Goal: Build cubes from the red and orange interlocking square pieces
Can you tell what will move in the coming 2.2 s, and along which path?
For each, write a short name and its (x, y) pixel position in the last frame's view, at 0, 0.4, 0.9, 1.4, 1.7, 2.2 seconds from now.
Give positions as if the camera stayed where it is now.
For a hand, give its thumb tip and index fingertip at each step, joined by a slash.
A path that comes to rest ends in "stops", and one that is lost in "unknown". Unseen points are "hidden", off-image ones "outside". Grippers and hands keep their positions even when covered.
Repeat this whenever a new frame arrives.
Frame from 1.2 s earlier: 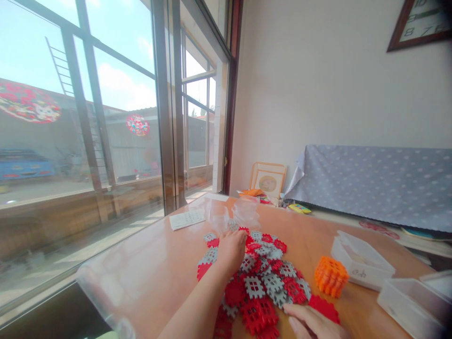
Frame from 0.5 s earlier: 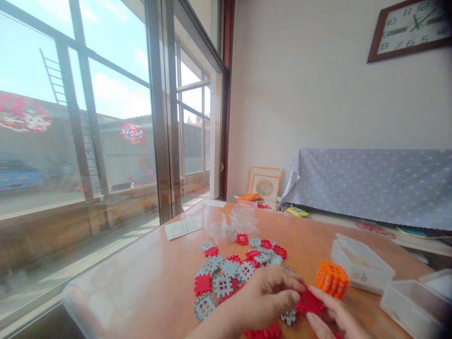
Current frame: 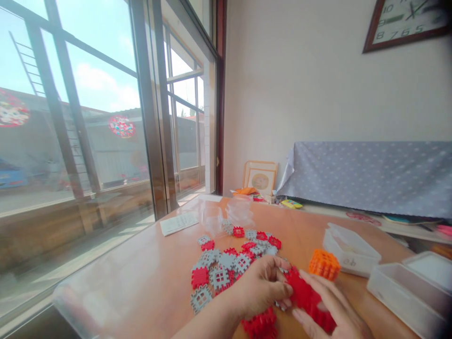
solid red square piece: (298, 286) (307, 292) (330, 284) (321, 297) stops
left hand: (297, 296)/(289, 271) (302, 300)/(294, 280) (287, 271)/(284, 264) (281, 268)/(278, 263) stops

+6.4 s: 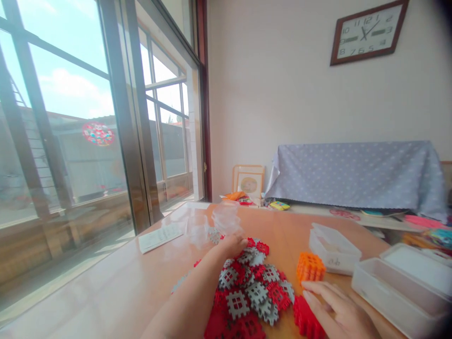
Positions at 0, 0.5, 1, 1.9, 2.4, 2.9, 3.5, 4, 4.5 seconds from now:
solid red square piece: hidden hidden hidden (218, 245) (302, 291) (312, 297) (311, 308) stops
right hand: (309, 300)/(303, 289) (309, 298)/(302, 290) (310, 304)/(305, 293) (327, 287)/(316, 281) (316, 313)/(305, 273) (327, 314)/(311, 284) (323, 325)/(308, 302) (342, 313)/(332, 308) outside

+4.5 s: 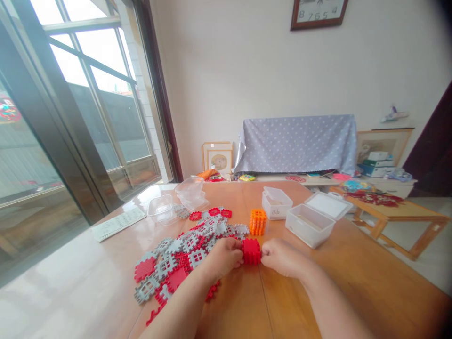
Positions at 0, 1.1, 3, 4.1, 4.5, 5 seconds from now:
right hand: (268, 263)/(272, 265) (271, 263)/(275, 266) (256, 235)/(256, 243) stops

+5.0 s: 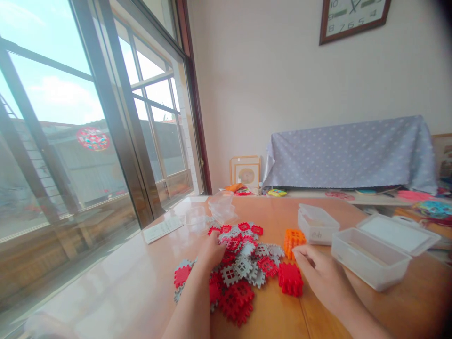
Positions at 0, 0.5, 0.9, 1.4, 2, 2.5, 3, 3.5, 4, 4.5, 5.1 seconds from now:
solid red square piece: hidden hidden hidden (225, 231) (287, 256) (286, 261) (290, 264) (289, 271) stops
left hand: (223, 245)/(222, 237) (221, 248)/(217, 248) (220, 244)/(217, 242) (223, 233)/(223, 228) (280, 266)/(288, 258) (277, 251)/(269, 244) (276, 264)/(274, 258) (278, 277)/(280, 275) (280, 281)/(282, 284) (277, 286)/(277, 290) (276, 286)/(276, 288)
right hand: (299, 255)/(297, 262) (299, 255)/(297, 263) (298, 255)/(299, 264) (298, 255)/(298, 264) (285, 260)/(281, 246) (289, 273)/(281, 249) (296, 277)/(288, 255) (311, 269)/(305, 268) (314, 295)/(318, 299) (308, 291)/(316, 300) (309, 289)/(317, 299)

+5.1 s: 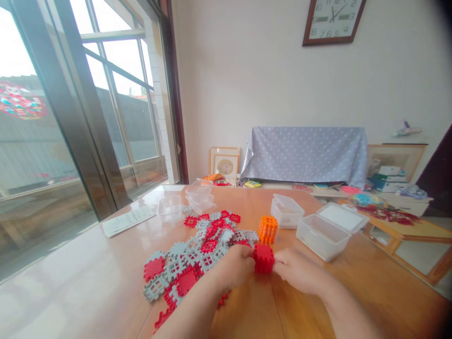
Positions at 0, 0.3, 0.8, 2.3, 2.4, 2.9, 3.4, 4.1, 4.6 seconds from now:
solid red square piece: (154, 268) (154, 268) (154, 268) (152, 274) (153, 271) (178, 244) (256, 258) (267, 251) (265, 254)
left hand: (251, 269)/(252, 271) (248, 262)/(249, 266) (225, 262)/(217, 231) (150, 286)/(144, 284) (151, 285)/(146, 278) (173, 252)/(171, 245) (250, 261)/(243, 252) (255, 272)/(247, 247) (249, 268)/(245, 248)
right hand: (279, 268)/(285, 276) (281, 260)/(288, 270) (280, 242)/(276, 244) (264, 255)/(256, 250) (264, 255)/(256, 250) (262, 255)/(254, 246) (262, 272)/(253, 245) (271, 262)/(265, 244) (270, 250)/(266, 233)

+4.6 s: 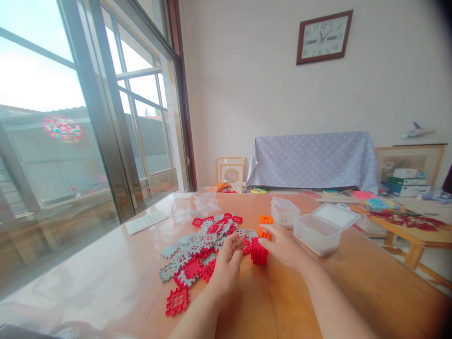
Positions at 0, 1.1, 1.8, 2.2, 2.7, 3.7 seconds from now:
solid red square piece: (192, 268) (204, 249) (254, 238) (261, 235) (259, 244) (259, 244)
left hand: (244, 252)/(241, 237) (200, 246)/(202, 250) (247, 233)/(245, 237) (245, 232)/(244, 236) (242, 232)/(243, 236) (205, 308)/(200, 261)
right hand: (263, 240)/(260, 227) (259, 237)/(256, 233) (255, 244)/(250, 224) (263, 240)/(258, 229) (264, 238)/(259, 229) (253, 243)/(252, 240)

